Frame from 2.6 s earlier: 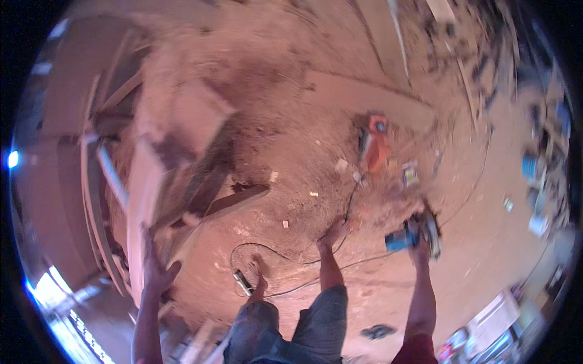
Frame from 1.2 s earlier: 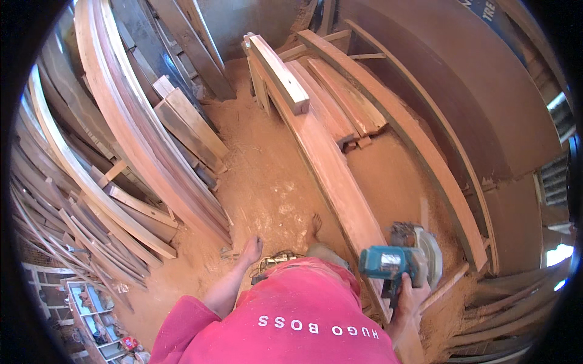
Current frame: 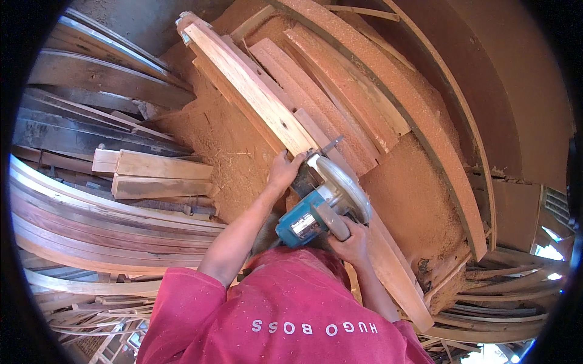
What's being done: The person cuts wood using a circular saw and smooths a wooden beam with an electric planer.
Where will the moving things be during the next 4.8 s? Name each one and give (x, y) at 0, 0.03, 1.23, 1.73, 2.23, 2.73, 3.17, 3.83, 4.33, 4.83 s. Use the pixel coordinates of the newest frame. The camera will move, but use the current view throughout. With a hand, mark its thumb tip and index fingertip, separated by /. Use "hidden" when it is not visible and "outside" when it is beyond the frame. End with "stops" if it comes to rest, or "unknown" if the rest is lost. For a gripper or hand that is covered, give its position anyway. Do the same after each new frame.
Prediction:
blue circular saw: (322, 202) (322, 201) (324, 202) (323, 202) (324, 201) (323, 199) (326, 199) (319, 192) (318, 186) (319, 185)
left hand: (303, 153)/(293, 152) (303, 153)/(293, 152) (302, 158)/(288, 155) (299, 159)/(288, 159) (299, 156)/(286, 156) (297, 155)/(283, 152) (300, 153)/(286, 152) (292, 145)/(277, 144) (290, 141)/(275, 139) (289, 141)/(277, 141)
right hand: (328, 236)/(333, 217) (328, 236)/(333, 217) (328, 241)/(329, 223) (328, 241)/(329, 223) (327, 241)/(329, 223) (324, 241)/(327, 220) (325, 243)/(329, 221) (319, 233)/(322, 212) (320, 227)/(323, 205) (321, 228)/(324, 207)

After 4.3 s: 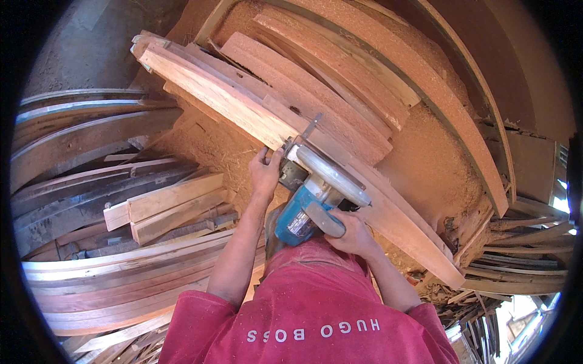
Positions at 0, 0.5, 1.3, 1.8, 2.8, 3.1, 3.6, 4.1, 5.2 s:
left hand: (281, 150)/(266, 148) (279, 151)/(269, 150) (281, 152)/(270, 152) (277, 148)/(263, 147) (274, 146)/(260, 145) (273, 145)/(257, 143) (273, 143)/(258, 142) (269, 140)/(254, 139) (272, 141)/(255, 139)

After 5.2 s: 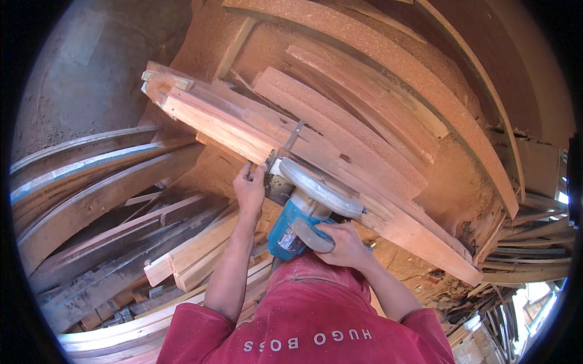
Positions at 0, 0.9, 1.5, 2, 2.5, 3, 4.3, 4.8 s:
blue circular saw: (308, 204) (296, 198) (281, 193) (276, 189) (267, 183) (258, 179) (237, 169) (228, 165)
left hand: (263, 165)/(251, 160) (252, 159)/(242, 154) (240, 154)/(230, 150) (236, 151)/(226, 147) (227, 146)/(219, 144) (221, 144)/(213, 141) (205, 134)/(200, 131) (196, 133)/(201, 136)
right hand: (316, 250)/(313, 229) (302, 246)/(300, 224) (284, 240)/(283, 219) (281, 235)/(279, 216) (271, 230)/(268, 211) (262, 225)/(259, 205) (238, 214)/(235, 195) (228, 209)/(225, 190)

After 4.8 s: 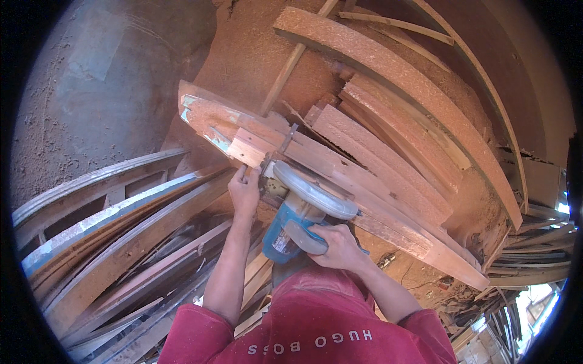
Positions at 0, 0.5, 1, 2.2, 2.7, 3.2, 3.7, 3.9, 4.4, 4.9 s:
blue circular saw: (302, 206) (293, 202) (285, 196) (263, 187) (255, 184) (244, 179) (200, 153) (155, 140) (452, 233) (441, 312)
short squared wooden beam: (323, 185) (323, 185) (323, 185) (323, 185) (323, 185) (323, 185) (323, 185) (323, 185) (323, 185) (379, 230)
left hand: (255, 169)/(258, 172) (249, 163)/(238, 160) (243, 158)/(233, 155) (222, 151)/(217, 147) (213, 147)/(213, 144) (203, 144)/(202, 141) (163, 124)/(170, 126) (95, 127)/(104, 127) (232, 212)/(239, 212) (396, 251)/(414, 231)
right hand: (311, 251)/(308, 233) (300, 249)/(298, 228) (293, 243)/(289, 225) (270, 237)/(264, 211) (257, 232)/(251, 208) (243, 222)/(240, 203) (191, 185)/(190, 170) (160, 179)/(156, 159) (436, 276)/(453, 261) (431, 322)/(437, 319)

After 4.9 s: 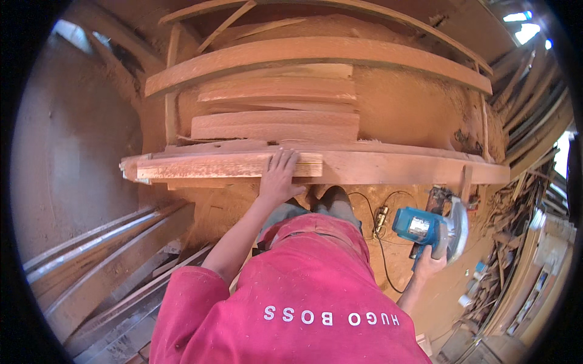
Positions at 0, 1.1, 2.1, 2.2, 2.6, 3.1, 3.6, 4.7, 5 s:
blue circular saw: (435, 227) (380, 226) (372, 234) (371, 234) (376, 232) (384, 232) (390, 234) (422, 197) (392, 167)
short squared wooden beam: (230, 167) (201, 142) (256, 163) (257, 163) (272, 163) (266, 164) (229, 167) (221, 169) (217, 173)
left hand: (303, 185)/(297, 153) (269, 205)/(192, 79) (127, 173)/(141, 160) (131, 173)/(144, 159) (200, 167)/(188, 162) (329, 180)/(335, 154) (277, 179)/(282, 154) (253, 144)/(255, 136) (268, 184)/(269, 183)
right hand: (429, 247)/(438, 239) (378, 227)/(382, 228) (367, 232)/(373, 234) (367, 233)/(373, 235) (369, 233)/(376, 236) (378, 233)/(385, 227) (381, 234)/(387, 228) (423, 222)/(427, 214) (403, 194)/(402, 179)

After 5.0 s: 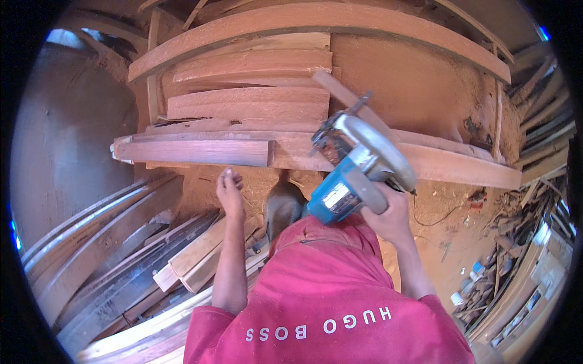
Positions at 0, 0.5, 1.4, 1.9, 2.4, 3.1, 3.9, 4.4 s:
blue circular saw: (359, 169) (306, 178) (305, 177) (303, 176) (300, 177) (293, 179) (283, 179) (275, 178)
left hand: (227, 170)/(232, 168) (258, 159)/(266, 163) (259, 163)/(266, 165) (258, 163)/(265, 166) (256, 164)/(262, 166) (250, 166)/(257, 167) (241, 165)/(247, 166) (235, 165)/(242, 167)
right hand: (367, 205)/(370, 186) (325, 211)/(317, 191) (328, 210)/(317, 192) (327, 211)/(319, 195) (323, 212)/(314, 196) (316, 214)/(305, 196) (303, 214)/(294, 197) (295, 213)/(287, 197)

